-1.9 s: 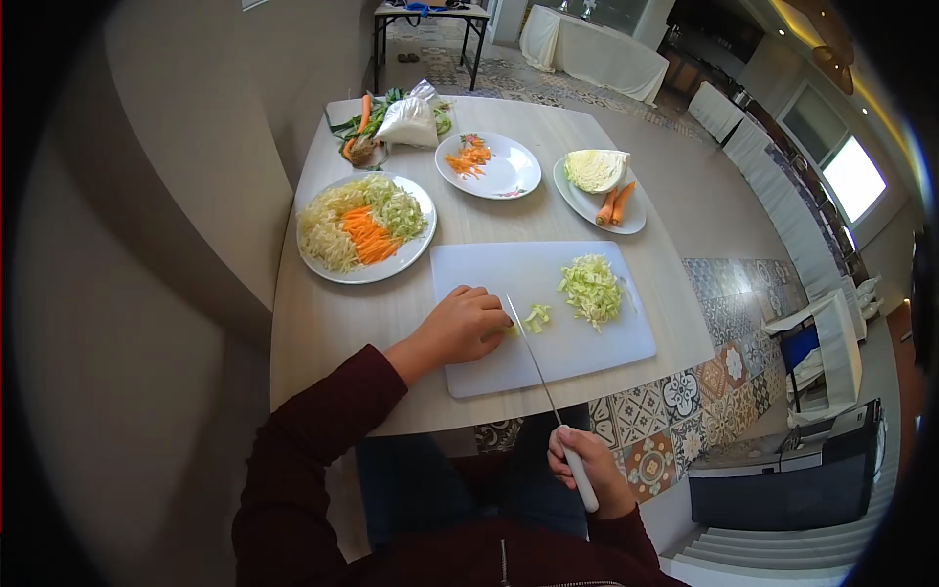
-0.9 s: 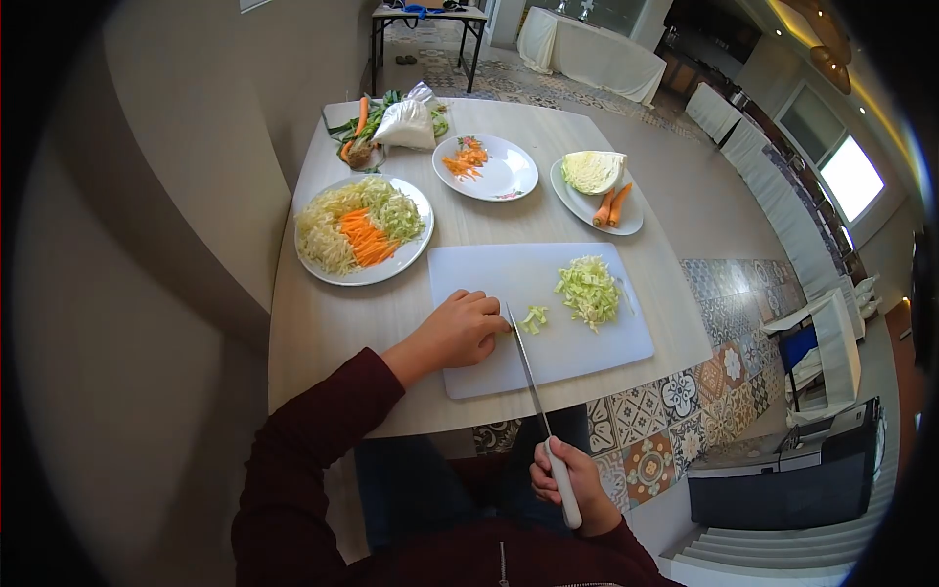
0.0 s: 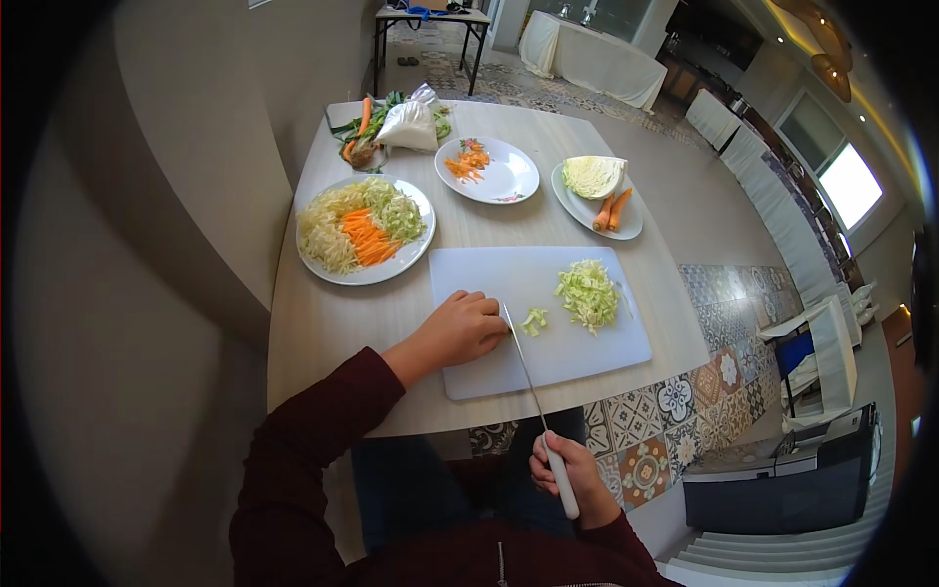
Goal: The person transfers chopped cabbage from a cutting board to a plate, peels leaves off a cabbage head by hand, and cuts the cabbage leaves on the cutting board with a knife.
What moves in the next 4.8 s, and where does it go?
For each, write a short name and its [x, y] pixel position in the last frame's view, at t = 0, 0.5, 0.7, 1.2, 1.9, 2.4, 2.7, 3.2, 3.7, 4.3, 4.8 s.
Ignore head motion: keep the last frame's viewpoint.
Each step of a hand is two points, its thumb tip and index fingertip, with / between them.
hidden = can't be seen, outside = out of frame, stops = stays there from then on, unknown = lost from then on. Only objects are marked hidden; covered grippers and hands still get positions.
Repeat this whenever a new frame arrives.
right hand: [550, 431]/[544, 459] [551, 438]/[549, 462] [556, 434]/[554, 459] [562, 431]/[556, 459] [556, 439]/[549, 469] [547, 436]/[541, 462] [541, 442]/[542, 464] [553, 437]/[553, 460] [553, 437]/[553, 459] [557, 437]/[550, 467] [561, 446]/[554, 476]

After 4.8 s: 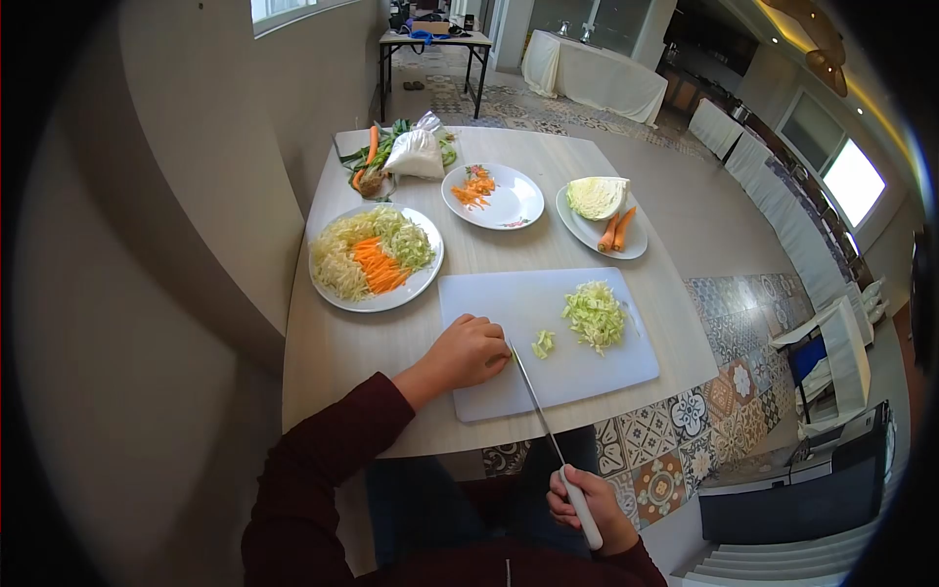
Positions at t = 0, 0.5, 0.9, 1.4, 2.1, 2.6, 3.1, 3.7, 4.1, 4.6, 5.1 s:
white-handled kitchen knife: [556, 448] [546, 429] [547, 432] [549, 434] [559, 435] [551, 445] [548, 443] [544, 428] [569, 421] [613, 401] [599, 408]
small clump of chopped cabbage: [543, 343] [543, 343] [543, 343] [543, 343] [543, 343] [543, 343] [543, 343] [543, 343] [546, 345] [583, 332] hidden
right hand: [569, 464]/[562, 493] [557, 443]/[552, 471] [560, 452]/[555, 480] [555, 457]/[556, 480] [568, 455]/[564, 480] [559, 460]/[555, 485] [559, 458]/[553, 487] [547, 450]/[548, 472] [571, 443]/[574, 463] [620, 420]/[614, 445] [602, 425]/[604, 446]

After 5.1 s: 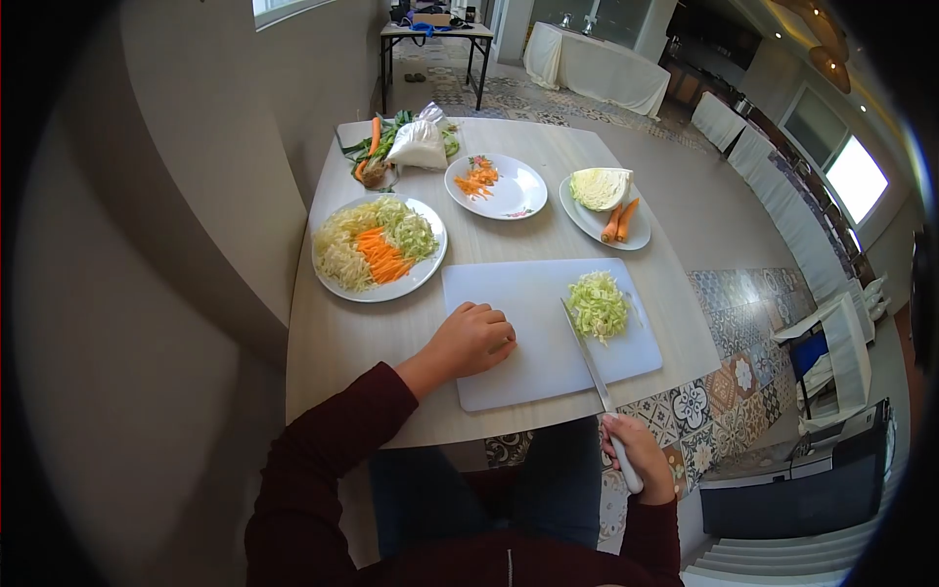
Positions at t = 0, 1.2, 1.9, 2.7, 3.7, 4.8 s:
white-handled kitchen knife: [603, 398] [622, 395] [622, 403] [615, 386] [576, 414] [582, 417]
left hand: [509, 346]/[505, 343] [505, 354]/[506, 343] [526, 346]/[525, 331] [507, 347]/[512, 336] [503, 348]/[511, 342] [505, 348]/[507, 344]
right hand: [606, 416]/[607, 437] [620, 410]/[618, 430] [628, 416]/[627, 438] [630, 400]/[620, 429] [593, 430]/[595, 457] [599, 430]/[595, 459]

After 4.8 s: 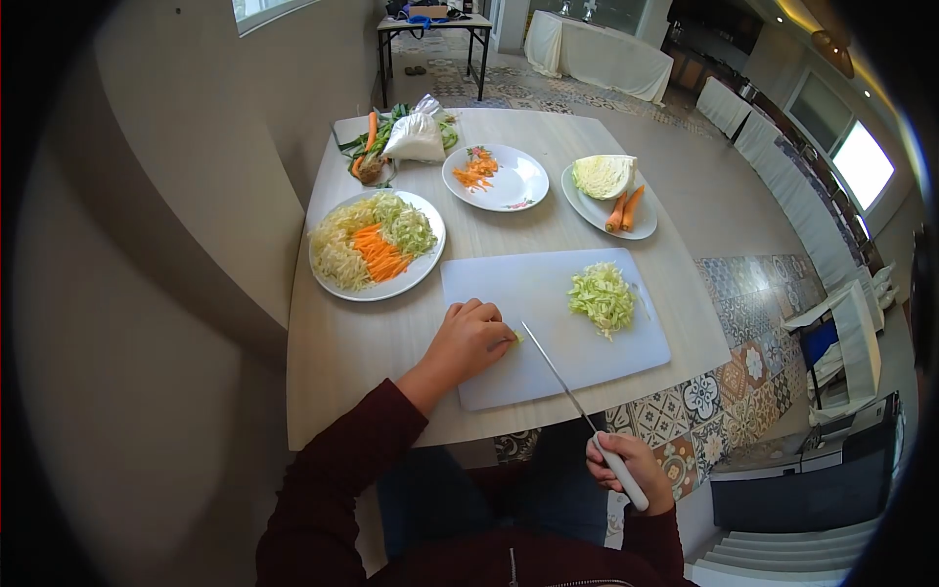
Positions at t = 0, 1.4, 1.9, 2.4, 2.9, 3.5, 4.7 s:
white-handled kitchen knife: [585, 417] [576, 416] [563, 405] [571, 418] [584, 417] [572, 428] [555, 413]
right hand: [603, 431]/[600, 460] [596, 432]/[594, 462] [579, 421]/[579, 448] [588, 438]/[589, 462] [594, 439]/[594, 462] [591, 447]/[590, 474] [570, 428]/[566, 455]

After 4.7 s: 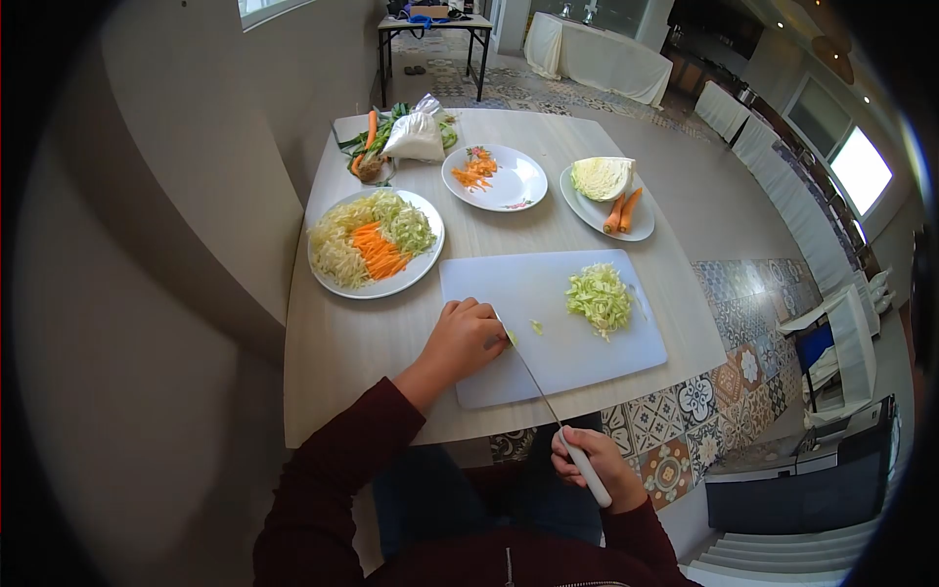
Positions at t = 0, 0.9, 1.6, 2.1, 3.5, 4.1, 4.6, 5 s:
white-handled kitchen knife: [553, 412] [561, 414] [558, 432] [538, 407] [592, 418] [603, 397] [653, 398] [664, 396]
left hand: [501, 343]/[500, 339] [500, 343]/[495, 341] [499, 343]/[496, 342] [499, 344]/[495, 341] [527, 339]/[531, 322] [502, 369]/[502, 358] [510, 343]/[511, 335] [599, 231]/[590, 197]
right hand: [568, 426]/[564, 454] [579, 425]/[573, 457] [575, 445]/[569, 478] [551, 417]/[546, 447] [597, 431]/[592, 458] [601, 406]/[599, 428] [662, 408]/[652, 435] [675, 415]/[665, 440]

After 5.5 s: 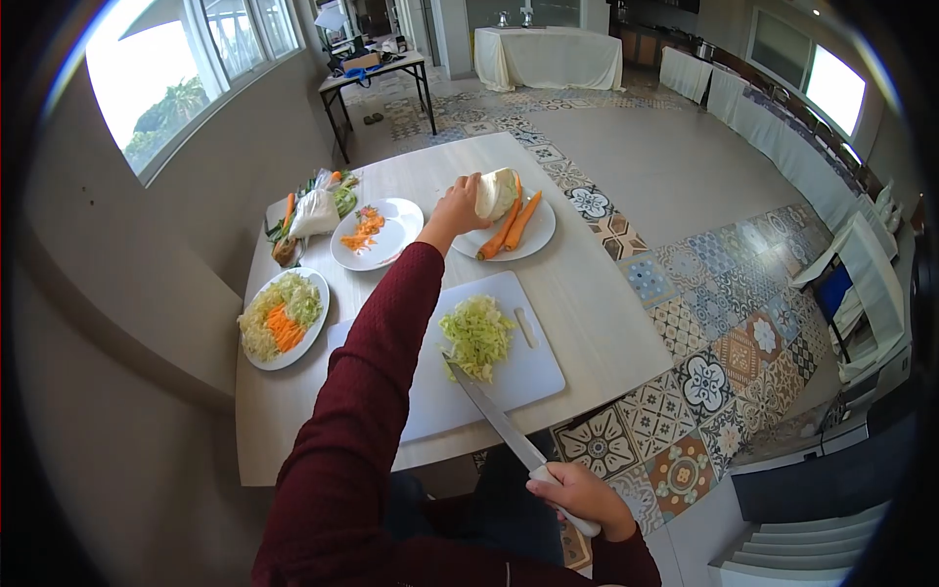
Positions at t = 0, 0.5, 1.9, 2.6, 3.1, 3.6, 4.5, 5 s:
white-handled kitchen knife: [521, 446] [524, 442] [495, 393] [514, 382] [521, 376] [568, 322] [570, 327] [561, 338]
cabbage head wedge: [494, 195] [479, 172] [356, 394] [357, 397] [357, 396] [358, 393] [364, 405] [353, 355]
left hand: [488, 227]/[477, 176] [477, 207]/[453, 163] [308, 419]/[329, 394] [314, 423]/[331, 393] [314, 421]/[331, 393] [316, 420]/[332, 392] [323, 447]/[335, 398] [295, 372]/[332, 346]
right hand: [527, 486]/[540, 495] [542, 480]/[527, 492] [522, 423]/[549, 426] [537, 383]/[547, 418] [543, 387]/[555, 420] [584, 355]/[604, 357] [591, 350]/[606, 341] [567, 357]/[578, 339]

